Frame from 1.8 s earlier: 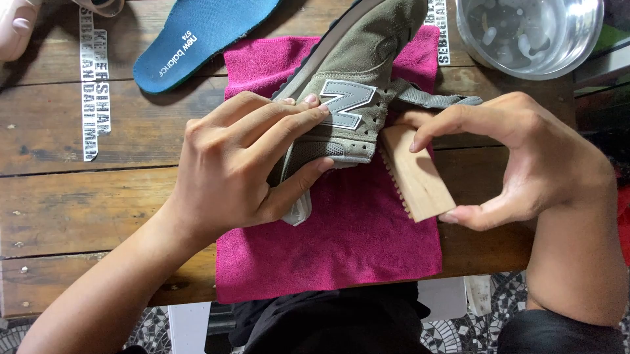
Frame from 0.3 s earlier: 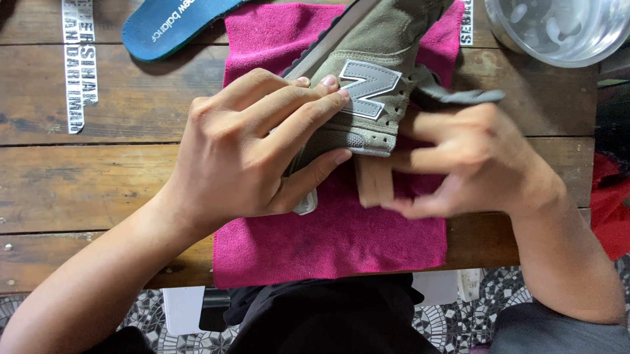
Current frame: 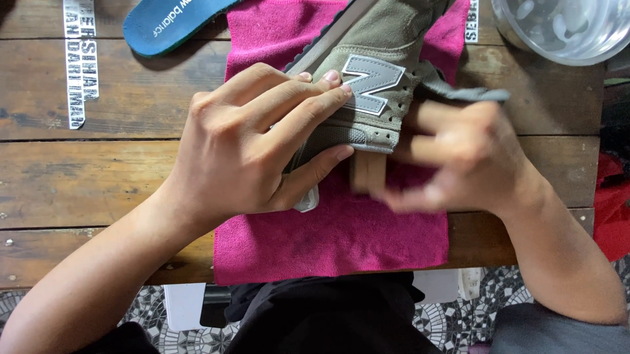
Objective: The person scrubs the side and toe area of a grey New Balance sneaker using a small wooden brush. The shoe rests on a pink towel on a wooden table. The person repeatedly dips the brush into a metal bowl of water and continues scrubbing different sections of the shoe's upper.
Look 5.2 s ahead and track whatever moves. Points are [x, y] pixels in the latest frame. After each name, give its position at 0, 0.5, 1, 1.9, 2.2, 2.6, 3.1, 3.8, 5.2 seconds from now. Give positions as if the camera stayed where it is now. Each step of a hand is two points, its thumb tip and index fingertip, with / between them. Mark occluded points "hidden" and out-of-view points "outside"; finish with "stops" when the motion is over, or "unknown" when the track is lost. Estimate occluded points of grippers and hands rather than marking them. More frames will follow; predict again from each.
small wooden brush: [368, 165] [338, 181] [328, 167] [330, 165] [327, 168] hidden hidden [325, 174] [362, 160]
right hand: [373, 185]/[389, 153] [333, 199]/[338, 176] [327, 182]/[332, 161] [323, 170]/[344, 145] [327, 165]/[346, 152] [321, 167]/[339, 167] [326, 160]/[351, 145] [319, 182]/[330, 170] [364, 173]/[391, 157]

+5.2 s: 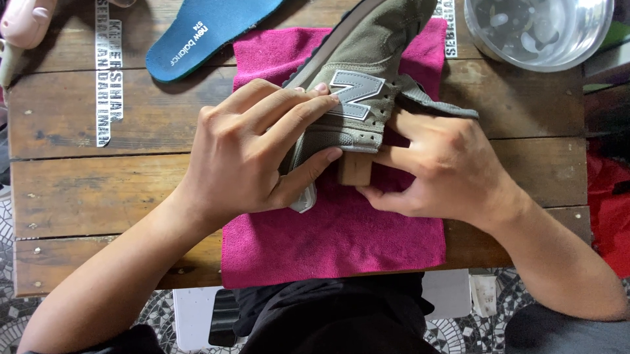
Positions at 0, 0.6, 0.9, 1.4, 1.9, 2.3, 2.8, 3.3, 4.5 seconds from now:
grey New Balance sneaker: [349, 85] [348, 85] [346, 84] [346, 84] [336, 76] [340, 77] [342, 76] [345, 79] [348, 78]
small wooden brush: [355, 163] [371, 164] [360, 175] [364, 170] [348, 176] [349, 168] [334, 176] [331, 188] [352, 162]
left hand: [340, 147]/[334, 101] [342, 146]/[334, 100] [341, 144]/[330, 99] [341, 144]/[332, 99] [331, 131]/[321, 91] [335, 133]/[324, 92] [335, 134]/[326, 91] [336, 133]/[327, 93] [339, 138]/[330, 95]
right hand: [358, 175]/[381, 159] [375, 193]/[388, 146] [358, 207]/[357, 157] [340, 212]/[418, 162] [340, 216]/[342, 157] [344, 199]/[351, 148] [331, 203]/[338, 155] [327, 226]/[324, 170] [346, 172]/[364, 138]

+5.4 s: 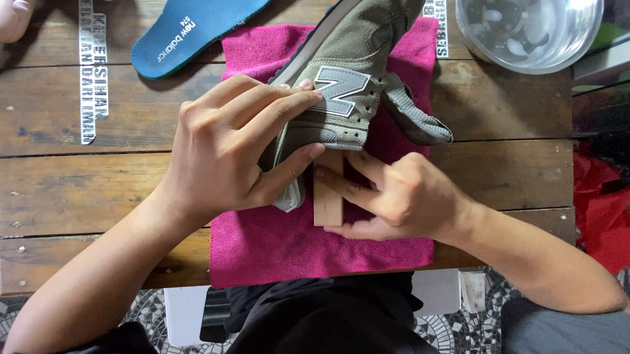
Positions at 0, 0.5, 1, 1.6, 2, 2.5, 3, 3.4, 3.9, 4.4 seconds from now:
small wooden brush: [328, 185] [329, 185] [331, 189] [322, 184] [319, 176] [315, 174] [318, 172] [320, 170] [315, 173] [311, 177]
right hand: [326, 220]/[317, 170] [321, 220]/[321, 166] [326, 221]/[321, 174] [311, 214]/[326, 169] [309, 180]/[335, 157] [308, 171]/[325, 151] [314, 161]/[331, 138] [314, 164]/[328, 138] [305, 180]/[322, 156] [304, 180]/[323, 157]

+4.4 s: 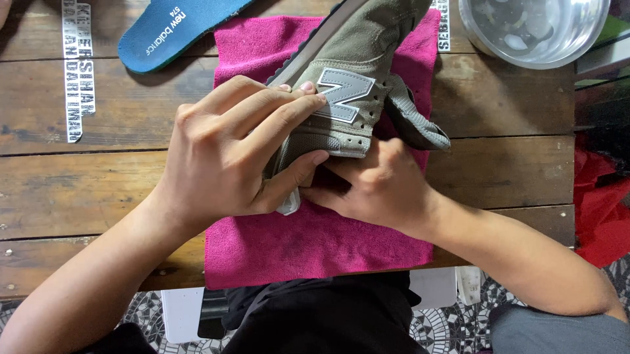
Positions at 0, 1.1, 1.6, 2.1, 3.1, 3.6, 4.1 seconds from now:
grey New Balance sneaker: [338, 86] [333, 82] [334, 81] [332, 83] [314, 76] [346, 93] [284, 77]
small wooden brush: [308, 177] [322, 173] [327, 182] [341, 190] hidden hidden hidden
left hand: [327, 146]/[320, 97] [322, 142]/[315, 97] [325, 144]/[316, 99] [323, 144]/[314, 100] [292, 110]/[286, 72] [363, 166]/[304, 124] [248, 42]/[212, 69]
right hand: [301, 181]/[321, 156] [318, 179]/[330, 151] [326, 202]/[325, 161] [349, 219]/[341, 178] outside/[570, 11] outside outside

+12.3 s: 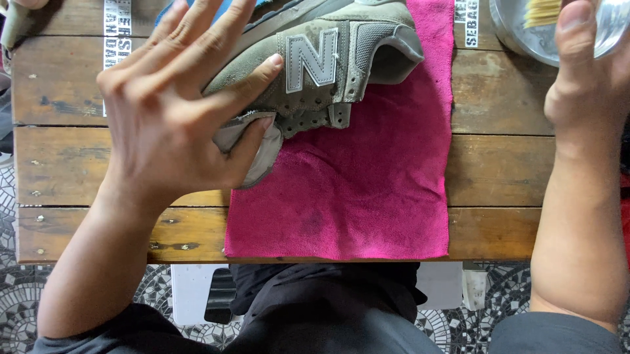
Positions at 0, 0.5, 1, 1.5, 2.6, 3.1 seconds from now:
small wooden brush: [549, 10] [464, 84] [357, 98] [329, 123] [344, 124] [333, 121]
left hand: [268, 99]/[282, 72] [278, 114]/[323, 120] [255, 114]/[316, 118] [265, 127]/[320, 123] [268, 108]/[323, 118] [272, 109]/[327, 115]
right hand: [580, 5]/outside [528, 108]/[459, 44] [341, 124]/[373, 54] [311, 136]/[338, 121] [338, 118]/[353, 123] [320, 116]/[350, 107]

